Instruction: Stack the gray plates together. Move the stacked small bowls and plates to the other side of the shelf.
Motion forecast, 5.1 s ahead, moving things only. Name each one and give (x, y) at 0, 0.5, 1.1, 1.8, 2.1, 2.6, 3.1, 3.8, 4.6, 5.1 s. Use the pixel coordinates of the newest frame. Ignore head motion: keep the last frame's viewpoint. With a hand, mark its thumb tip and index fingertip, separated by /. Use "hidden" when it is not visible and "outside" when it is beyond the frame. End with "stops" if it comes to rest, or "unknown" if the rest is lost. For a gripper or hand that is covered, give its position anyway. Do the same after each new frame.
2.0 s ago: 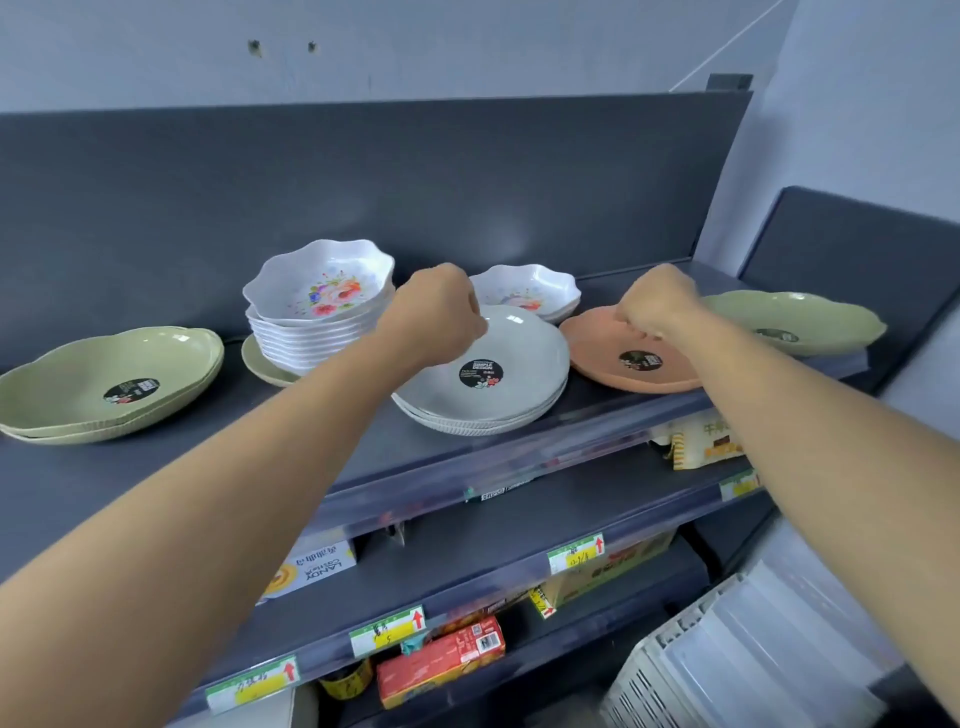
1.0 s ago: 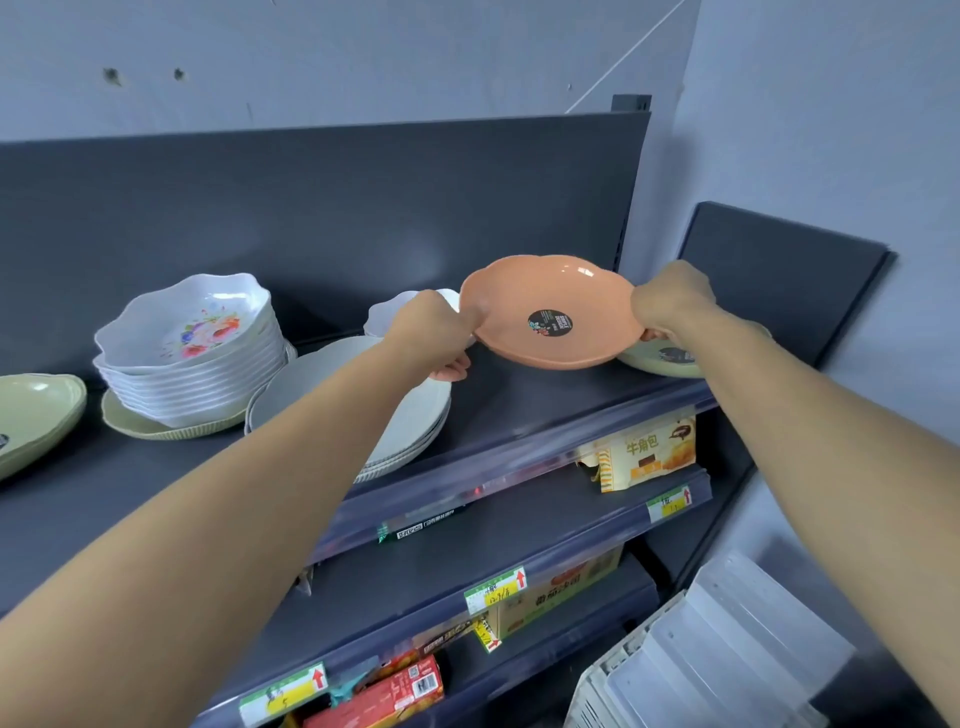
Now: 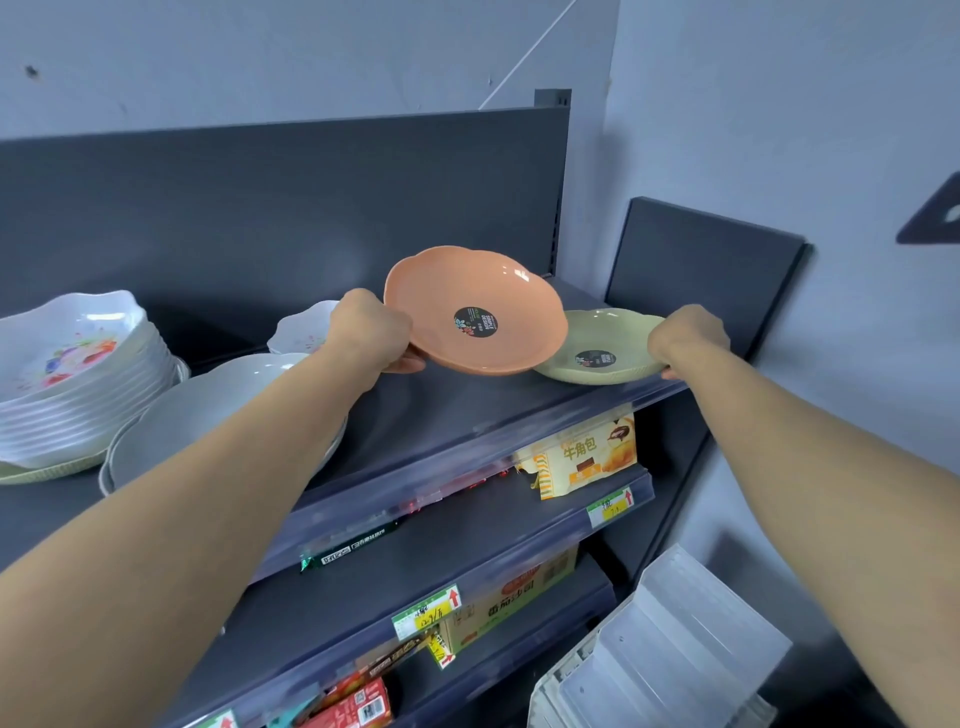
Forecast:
orange scalloped plate: (475, 311) (400, 251) outside outside outside outside outside stops
green scalloped plate: (603, 347) (548, 248) (70, 237) outside outside outside stops
stack of gray plates: (225, 428) (225, 428) (225, 428) (225, 428) (225, 428) (225, 428) (225, 428) (225, 428) (258, 433) (255, 433)
left hand: (385, 326)/(404, 335) (303, 306)/(328, 311) outside unknown
right hand: (671, 347)/(672, 343) (619, 272)/(625, 258) (198, 240)/(201, 227) outside outside outside outside (245, 321)/(260, 319) (302, 371)/(320, 371) (338, 377)/(338, 384)

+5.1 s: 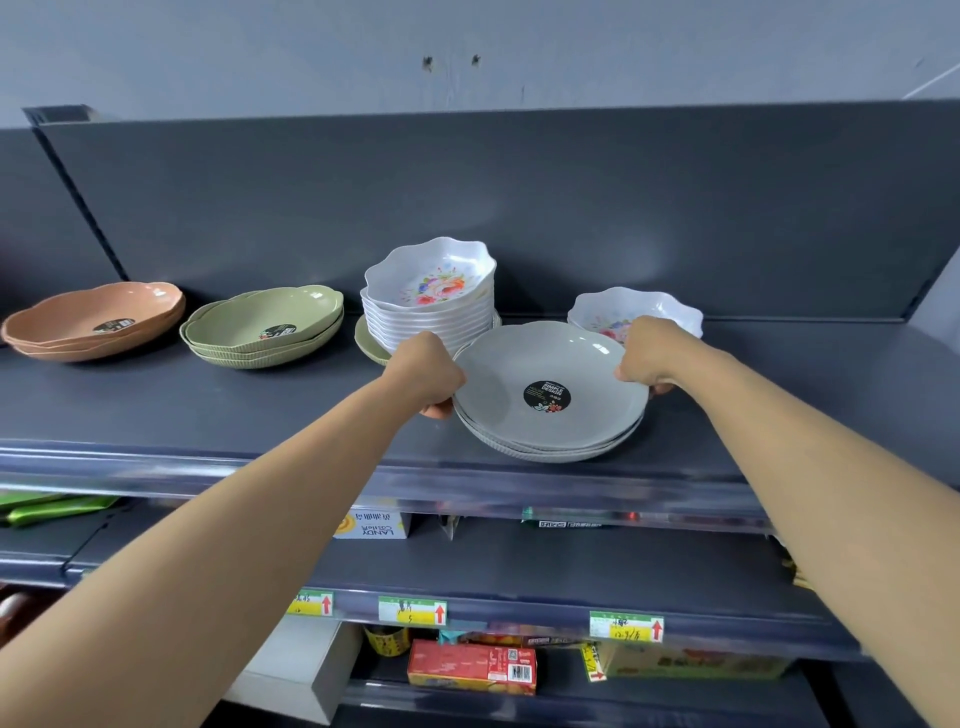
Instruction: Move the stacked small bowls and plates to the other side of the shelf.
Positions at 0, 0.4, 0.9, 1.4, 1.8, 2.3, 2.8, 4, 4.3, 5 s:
tall stack of white floral bowls: (430, 297) (430, 297) (430, 297) (430, 298) (427, 302) (436, 255) (614, 243) (646, 294) (708, 307) (744, 308)
short stack of white floral bowls: (633, 315) (633, 315) (633, 315) (633, 315) (633, 315) (633, 315) (633, 315) (640, 361) (695, 374) hidden
left hand: (445, 380)/(445, 381) (414, 354)/(412, 365) (371, 280)/(364, 316) (381, 297)/(390, 307) (379, 298)/(393, 299) (389, 254)/(400, 245) (555, 237)/(572, 241) (595, 269)/(601, 280) (658, 267)/(659, 289) (473, 322)/(465, 325)
right hand: (636, 367)/(641, 374) (609, 321)/(611, 320) (465, 247)/(487, 272) (484, 266)/(479, 284) (486, 291)/(476, 293) (499, 251)/(485, 249) (683, 235)/(664, 238) (710, 290)/(687, 294) (779, 302)/(764, 305) (587, 339)/(597, 347)

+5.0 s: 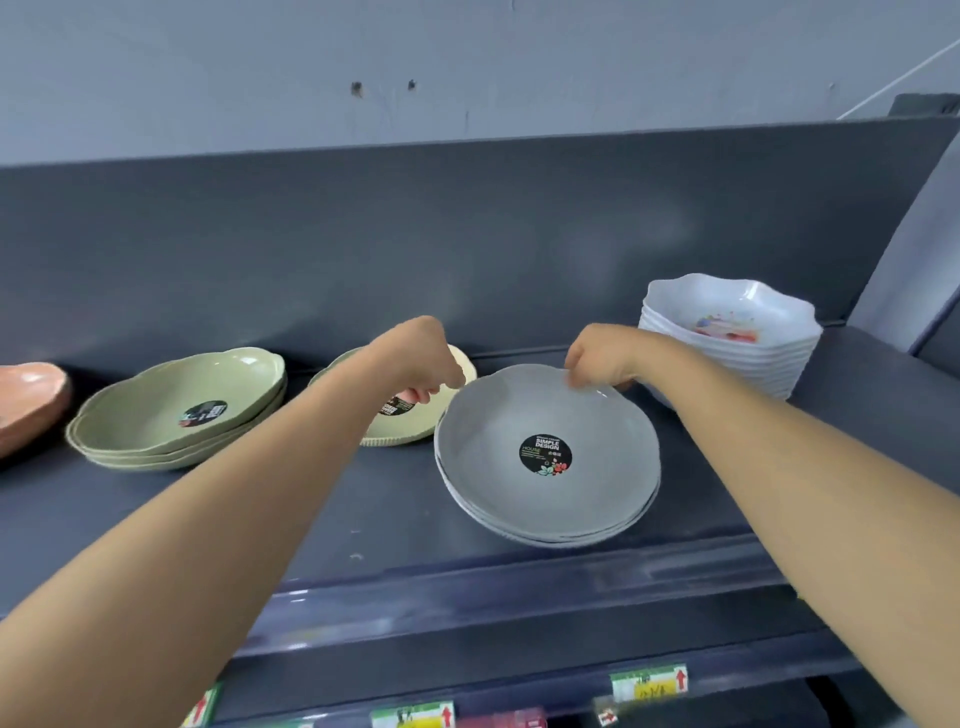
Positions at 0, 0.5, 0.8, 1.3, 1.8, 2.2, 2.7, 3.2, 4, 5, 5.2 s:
green scalloped plate: (393, 399) (393, 399) (393, 399) (393, 394) (385, 372) (213, 336) (174, 385) (179, 399) stops
stack of gray plates: (546, 453) (547, 444) (528, 415) (543, 449) (547, 449) (547, 449) (547, 449) (547, 449) (555, 451) (405, 388) (405, 388)
left hand: (450, 381)/(441, 386) (442, 442)/(429, 464) (409, 416)/(416, 443) (336, 422)/(334, 434) (306, 404)/(321, 401) (113, 395)/(132, 388) (62, 435)/(80, 425) (92, 381)/(80, 383) (439, 429)/(449, 442) (477, 321)/(466, 328) (635, 317)/(600, 335)
right hand: (577, 385)/(585, 389) (581, 375)/(613, 386) (568, 357)/(583, 354) (572, 381)/(591, 375) (527, 333)/(548, 339) (367, 306)/(396, 328) (279, 328)/(305, 331) (287, 334)/(312, 335) (617, 374)/(637, 398) (589, 302)/(610, 314) (723, 273)/(756, 302)

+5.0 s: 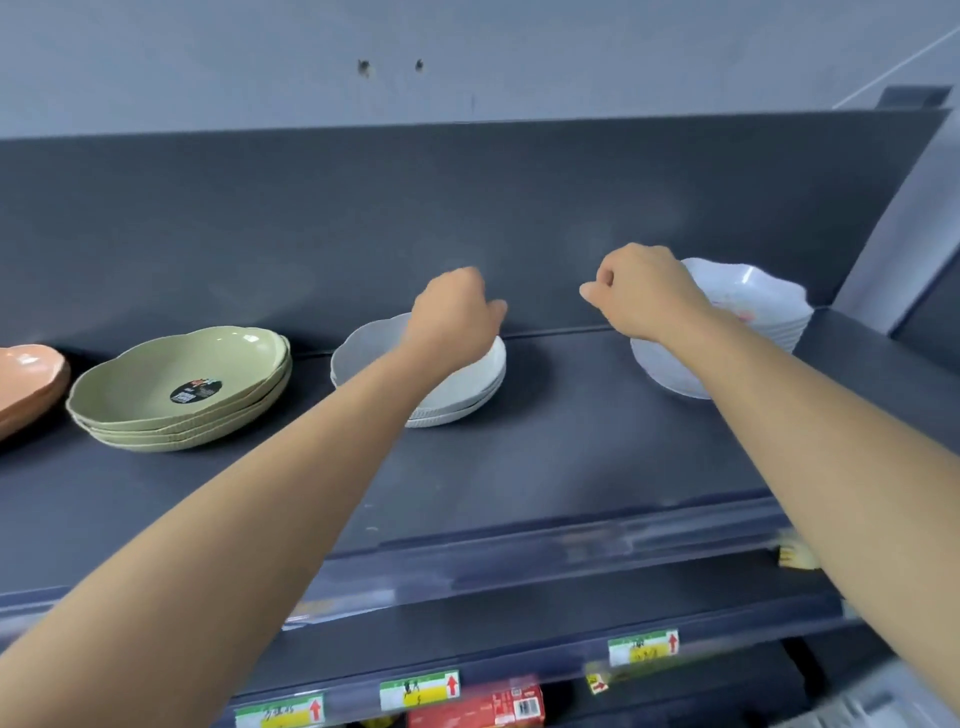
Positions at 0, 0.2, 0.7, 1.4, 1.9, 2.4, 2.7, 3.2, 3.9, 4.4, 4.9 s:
tall stack of white floral bowls: (726, 326) (726, 326) (721, 326) (752, 321) (904, 391) hidden hidden hidden hidden hidden hidden
left hand: (490, 300)/(480, 306) (642, 297)/(610, 313) (693, 298)/(671, 319) (699, 305)/(711, 316) (812, 341)/(832, 365) unknown
right hand: (597, 282)/(616, 295) (726, 256)/(757, 282) (757, 313)/(760, 320) (795, 327)/(786, 329) outside unknown

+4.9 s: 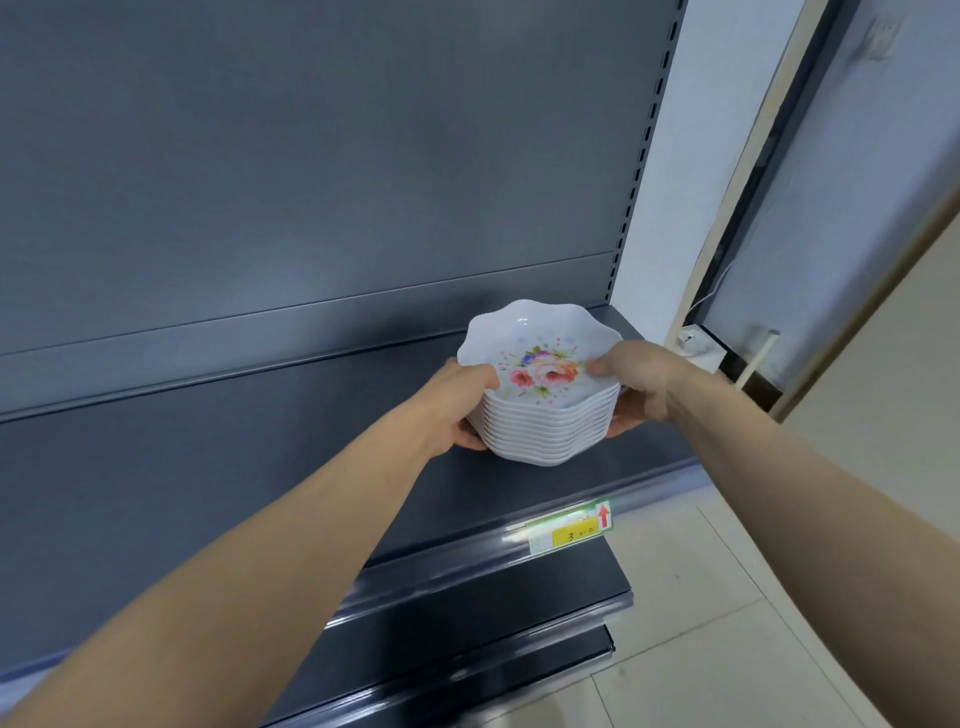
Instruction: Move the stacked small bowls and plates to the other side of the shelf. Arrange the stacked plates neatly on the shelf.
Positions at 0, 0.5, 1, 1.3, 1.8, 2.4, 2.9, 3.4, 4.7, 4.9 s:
left hand: (495, 390)/(495, 369) (496, 393)/(484, 373) (475, 340)/(431, 332) (360, 327)/(327, 284) unknown
right hand: (588, 372)/(582, 377) (580, 369)/(573, 373) (583, 320)/(594, 296) (439, 325)/(439, 261) unknown

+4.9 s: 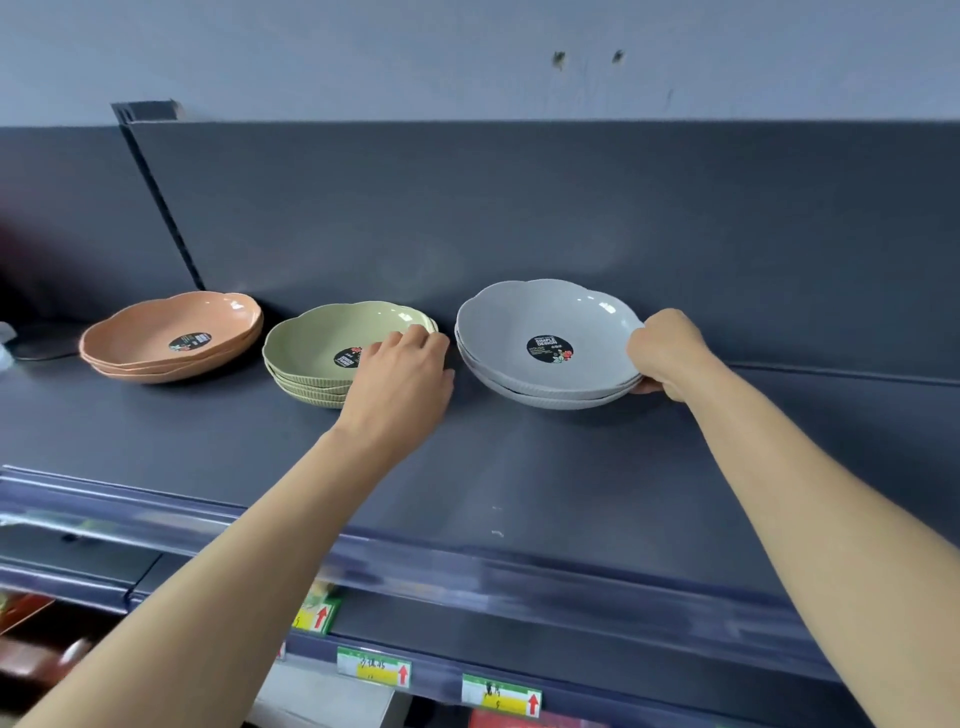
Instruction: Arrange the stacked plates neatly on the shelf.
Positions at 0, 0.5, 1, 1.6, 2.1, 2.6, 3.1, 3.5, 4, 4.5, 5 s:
green scalloped plate: (345, 342) (345, 342) (346, 347) (448, 364) outside hidden hidden hidden hidden hidden hidden
stack of gray plates: (549, 344) (462, 312) (460, 300) (567, 350) hidden hidden hidden hidden hidden hidden hidden
stack of green plates: (342, 359) (342, 359) (349, 361) (448, 379) outside hidden hidden hidden hidden hidden hidden
left hand: (445, 361)/(435, 346) (304, 365)/(284, 380) (304, 393)/(312, 370) (380, 399)/(397, 381) outside unknown
right hand: (645, 351)/(627, 347) (558, 324)/(543, 317) (555, 317)/(540, 307) (703, 420)/(692, 392) unknown

